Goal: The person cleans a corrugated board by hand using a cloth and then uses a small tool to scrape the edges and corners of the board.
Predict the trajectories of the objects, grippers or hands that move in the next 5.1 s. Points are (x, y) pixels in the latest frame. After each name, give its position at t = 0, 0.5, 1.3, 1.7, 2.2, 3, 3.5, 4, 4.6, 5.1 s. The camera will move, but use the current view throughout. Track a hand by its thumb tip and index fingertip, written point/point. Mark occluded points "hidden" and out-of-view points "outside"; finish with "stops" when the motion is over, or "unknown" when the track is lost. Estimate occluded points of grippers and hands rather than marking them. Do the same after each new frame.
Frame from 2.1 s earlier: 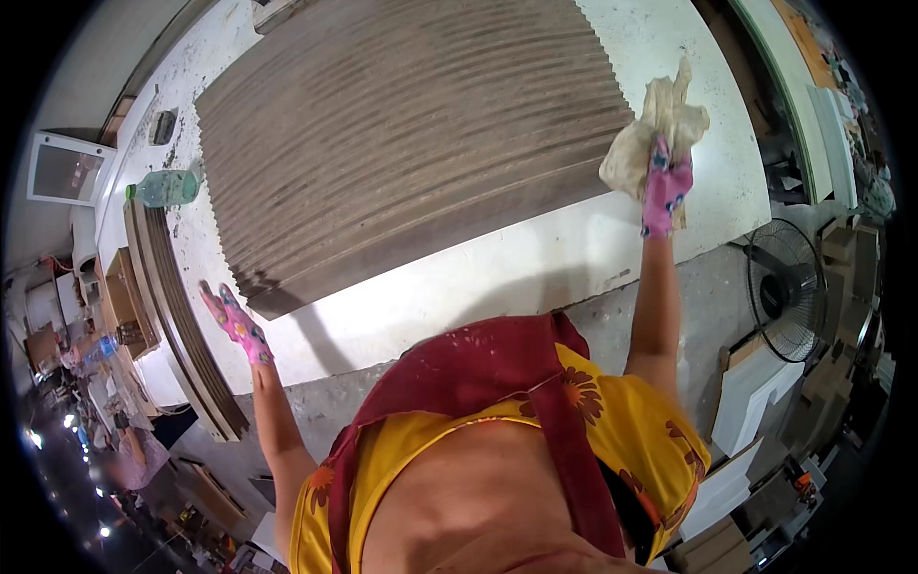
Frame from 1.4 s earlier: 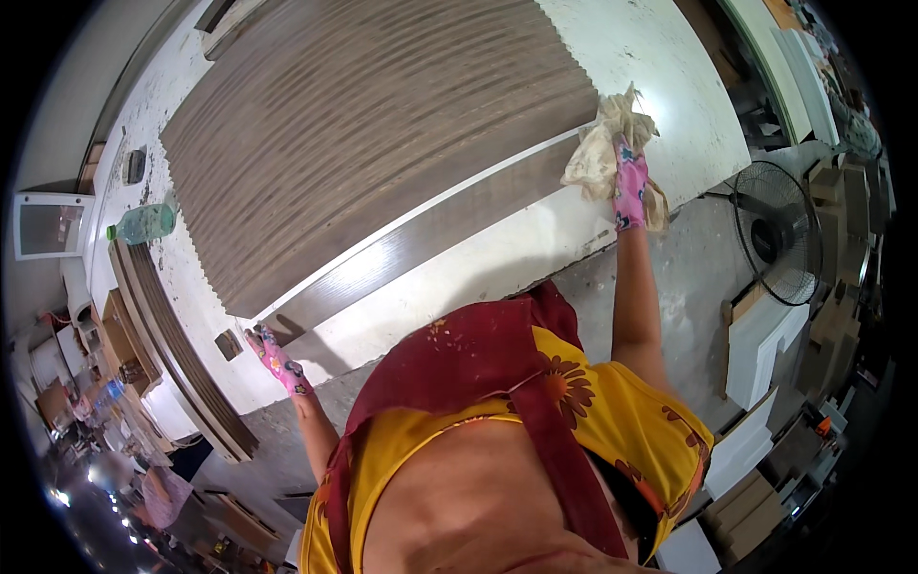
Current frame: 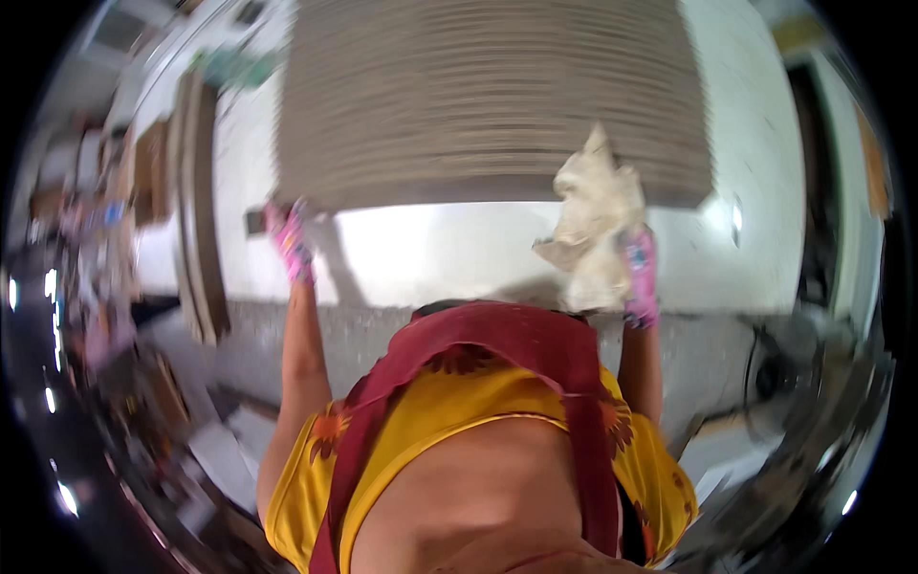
stained beige cloth: (592, 218) (507, 259) stops
small sanding pad: (255, 221) (255, 221) (510, 188) (657, 179) (691, 104) (721, 115) (739, 117) (700, 53) (538, 7) (672, 50)
left hand: (296, 209)/(283, 197) (271, 229)/(240, 233) (515, 213)/(486, 153) (509, 210)/(496, 123) (482, 196)/(488, 116) unknown
right hand: (614, 231)/(613, 218) (557, 228)/(566, 193) (518, 212)/(530, 176) (641, 185)/(660, 161) (682, 107)/(695, 88) (707, 118)/(716, 103) (722, 111)/(735, 103) (693, 56)/(707, 58) (532, 18)/(541, 3) (663, 50)/(682, 43)

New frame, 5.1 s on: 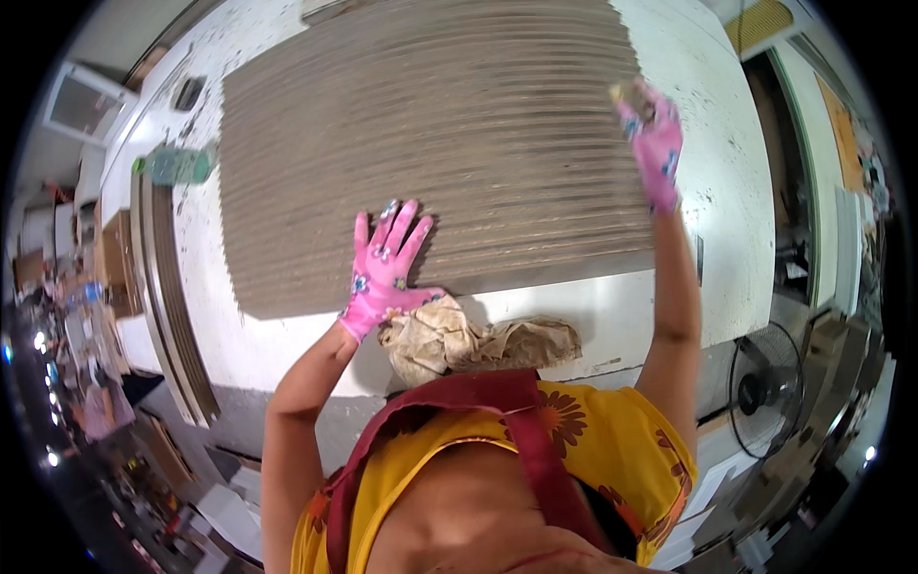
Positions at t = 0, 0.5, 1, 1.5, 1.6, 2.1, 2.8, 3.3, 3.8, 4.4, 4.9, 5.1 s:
stained beige cloth: (462, 342) (462, 342) (443, 326) (414, 214) (428, 210) (589, 110) (629, 75) (601, 81) (393, 94) (516, 16) (695, 115) (577, 102)
small sanding pad: (625, 98) (401, 277) (211, 302) stops
left hand: (437, 291)/(429, 218) (411, 313)/(364, 256) (217, 307)/(205, 307) (357, 297)/(338, 222) (355, 301)/(335, 226) (350, 304)/(330, 229) (356, 303)/(335, 228) (358, 306)/(335, 231) (357, 303)/(334, 230) (355, 307)/(332, 235) (359, 301)/(340, 228) (356, 302)/(336, 228)
right hand: (615, 100)/(637, 83) (418, 304)/(415, 256) (443, 354)/(424, 334) (431, 209)/(412, 181) (449, 195)/(433, 172) (602, 134)/(611, 116) (626, 67)/(635, 50) (626, 80)/(638, 71) (419, 93)/(402, 63) (529, 62)/(522, 39) (689, 137)/(697, 132) (573, 163)/(571, 134)

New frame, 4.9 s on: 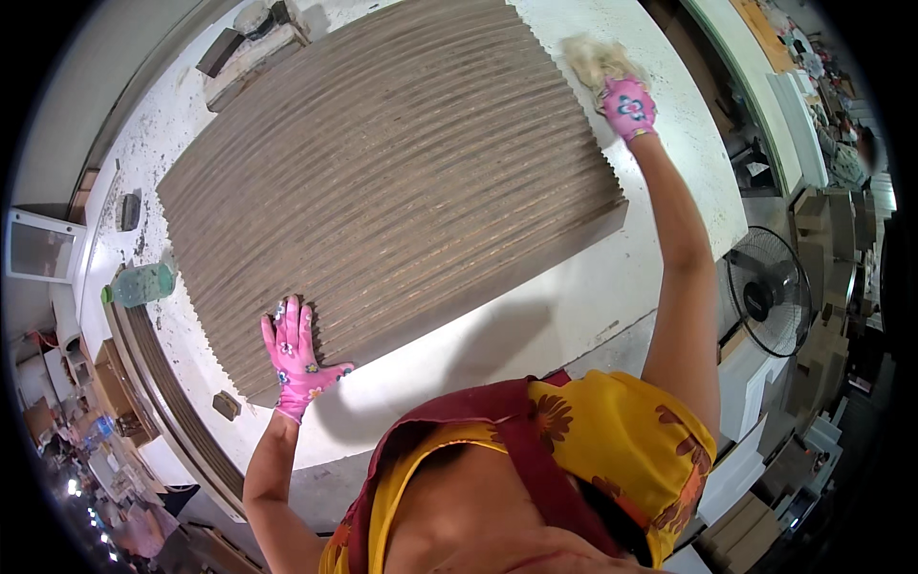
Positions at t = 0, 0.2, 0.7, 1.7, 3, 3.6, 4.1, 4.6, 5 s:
stained beige cloth: (600, 66) (482, 104) (560, 129) (649, 183) (437, 342) (440, 338) (469, 353) stops
small sanding pad: (227, 405) (227, 405) (227, 405) (227, 405) (227, 405) (219, 408) (425, 360) (570, 204) (522, 189)
left hand: (351, 364)/(308, 304) (349, 365)/(304, 306) (349, 361)/(305, 306) (348, 361)/(303, 306) (245, 439)/(227, 450) (211, 422)/(211, 400) (434, 375)/(381, 325) (424, 333)/(390, 288) (415, 334)/(386, 291)
right hand: (601, 90)/(607, 81) (496, 163)/(485, 136) (594, 157)/(596, 134) (662, 199)/(655, 174) (507, 344)/(496, 328) (505, 355)/(501, 356) (430, 363)/(427, 322) (561, 214)/(582, 184) (526, 197)/(529, 172)

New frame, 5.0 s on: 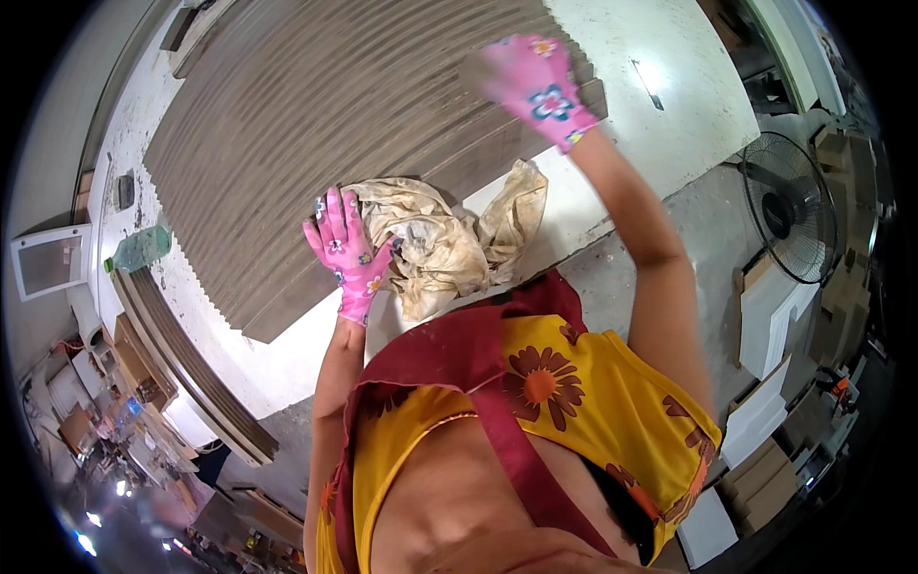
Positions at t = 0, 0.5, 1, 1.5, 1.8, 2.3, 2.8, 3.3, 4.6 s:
stained beige cloth: (435, 244) (435, 244) (435, 244) (435, 244) (410, 249) (474, 209) (607, 119) (625, 113) (471, 46)
small sanding pad: (480, 72) (477, 86) (593, 62) (361, 253) (234, 332) (234, 342) stops
long wooden slat: (452, 184) (452, 184) (452, 184) (452, 184) (452, 184) (452, 184) (416, 227) (423, 209) (426, 184)
left hand: (392, 238)/(352, 192) (389, 237)/(352, 192) (391, 235)/(350, 194) (383, 270)/(332, 237) (248, 338)/(233, 334) (233, 348)/(221, 358) (275, 329)/(256, 328) (252, 344)/(238, 341) (325, 265)/(273, 219)
right hand: (488, 82)/(489, 57) (480, 100)/(477, 69) (583, 77)/(595, 65) (383, 268)/(371, 229) (418, 291)/(396, 258) (488, 208)/(489, 180) (607, 130)/(618, 106) (629, 119)/(631, 102) (484, 74)/(485, 48)

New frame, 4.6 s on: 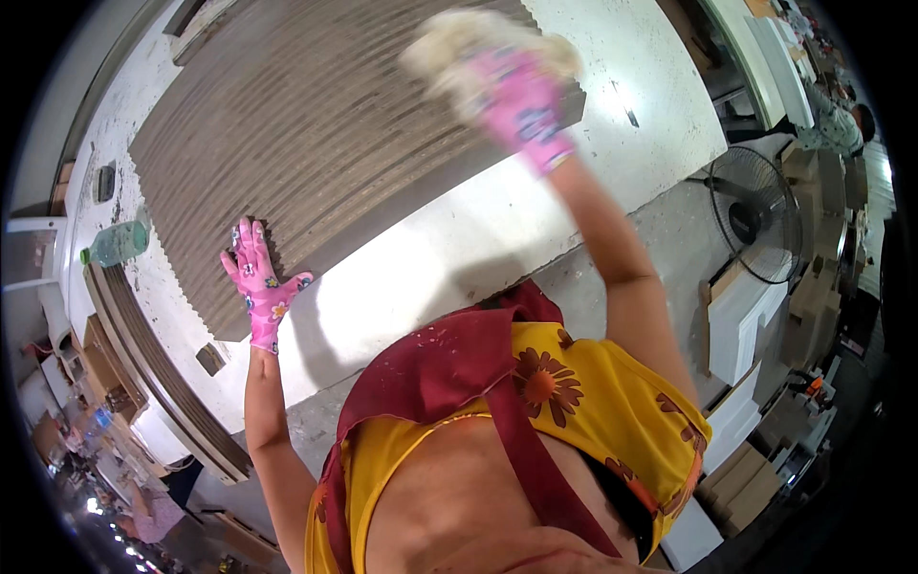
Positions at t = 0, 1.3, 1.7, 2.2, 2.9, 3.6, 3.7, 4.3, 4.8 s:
stained beige cloth: (470, 60) (567, 43) (506, 58) (205, 286) (540, 99) (537, 95) (525, 86) (500, 79) (511, 83)
long wooden slat: (416, 198) (416, 198) (416, 198) (416, 198) (411, 189) (410, 180) (409, 175) (405, 168) (411, 174)
left hand: (311, 270)/(261, 219) (311, 264)/(243, 236) (268, 304)/(215, 334) (228, 320)/(220, 324) (258, 351)/(229, 345) (255, 353)/(233, 350) (246, 349)/(227, 348) (240, 344)/(225, 345) (250, 341)/(240, 342)
right hand: (481, 87)/(484, 63) (592, 61)/(596, 40) (496, 86)/(506, 55) (228, 279)/(206, 273) (533, 127)/(551, 101) (524, 122)/(536, 101) (528, 116)/(538, 93) (507, 107)/(513, 82) (516, 114)/(523, 90)

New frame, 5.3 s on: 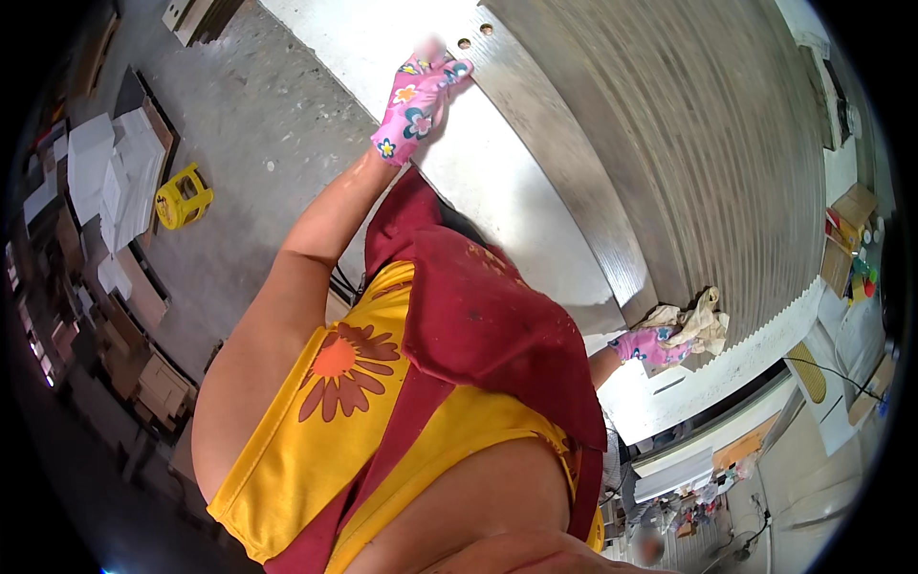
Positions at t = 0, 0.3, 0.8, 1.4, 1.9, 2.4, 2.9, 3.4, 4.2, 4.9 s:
stained beige cloth: (696, 324) (693, 329) (694, 326) (688, 363) (634, 405) (652, 389) (666, 394) (673, 426) (726, 421) (726, 421)
long wooden slat: (571, 165) (576, 167) (567, 161) (554, 154) (557, 170) (559, 176) (565, 166) (572, 171) (535, 178) (508, 181)
ridged stack of wooden slats: (696, 151) (696, 151) (696, 151) (696, 151) (696, 151) (696, 151) (696, 151) (696, 151) (687, 126) (666, 128)
left hand: (464, 64)/(461, 39) (481, 71)/(474, 39) (447, 55)/(455, 43) (438, 37)/(437, 32) (443, 62)/(435, 46) (417, 35)/(425, 27) (439, 39)/(450, 31) (513, 120)/(523, 90) (586, 205)/(594, 199) (578, 185)/(586, 189)
right hand: (677, 322)/(692, 337) (671, 318)/(688, 336) (674, 315)/(690, 325) (675, 342)/(688, 346) (619, 381)/(632, 391) (642, 388)/(651, 371) (655, 392)/(662, 378) (660, 423)/(664, 425) (802, 176)/(814, 178) (798, 172)/(796, 183)

